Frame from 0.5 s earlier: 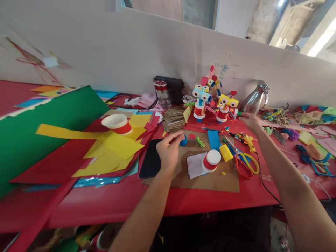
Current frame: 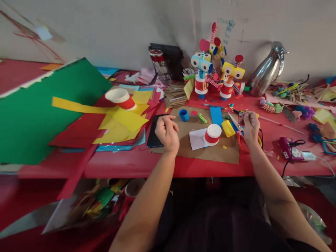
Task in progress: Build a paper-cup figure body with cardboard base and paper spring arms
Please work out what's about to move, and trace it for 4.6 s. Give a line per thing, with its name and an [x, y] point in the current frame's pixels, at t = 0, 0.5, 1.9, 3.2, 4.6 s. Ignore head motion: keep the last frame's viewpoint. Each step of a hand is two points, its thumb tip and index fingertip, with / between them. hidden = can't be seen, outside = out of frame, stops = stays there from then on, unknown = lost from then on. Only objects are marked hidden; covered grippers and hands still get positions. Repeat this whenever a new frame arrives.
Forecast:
red and white paper cup: [213, 134] [209, 131] [175, 116] [163, 118] [187, 121]
left hand: [165, 113]/[176, 118] [216, 134]/[208, 120] [165, 117]/[177, 107] [145, 116]/[171, 102] [182, 120]/[187, 112]
right hand: [245, 112]/[242, 117] [239, 117]/[238, 125] [202, 145]/[198, 137] [222, 136]/[218, 130] [216, 145]/[210, 136]

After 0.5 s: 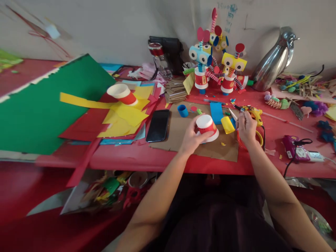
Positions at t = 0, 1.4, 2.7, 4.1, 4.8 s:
red and white paper cup: [207, 128] [169, 111] [156, 113] [182, 117] [202, 136]
left hand: [213, 131]/[206, 116] [157, 112]/[172, 102] [135, 111]/[165, 96] [176, 116]/[184, 108] [206, 143]/[204, 125]
right hand: [239, 113]/[237, 122] [200, 142]/[197, 133] [221, 133]/[217, 127] [215, 142]/[209, 133] [248, 132]/[239, 129]

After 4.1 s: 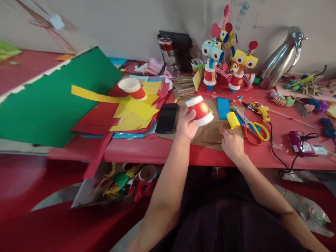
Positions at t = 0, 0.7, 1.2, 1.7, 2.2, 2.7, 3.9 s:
red and white paper cup: [200, 111] [216, 130] [217, 129] [216, 129] [216, 129] [216, 129] [213, 126]
black ballpoint pen: hidden hidden hidden [247, 106] [248, 106] [249, 106] [256, 101]
left hand: [195, 110]/[198, 103] [219, 137]/[216, 120] [219, 137]/[218, 121] [218, 136]/[217, 120] [217, 135]/[217, 120] [217, 135]/[217, 120] [188, 122]/[184, 114]
right hand: [225, 137]/[219, 128] [257, 128]/[248, 124] [263, 107]/[259, 110] [261, 110]/[255, 112] [259, 113]/[254, 114] [259, 112]/[255, 112] [264, 95]/[264, 100]

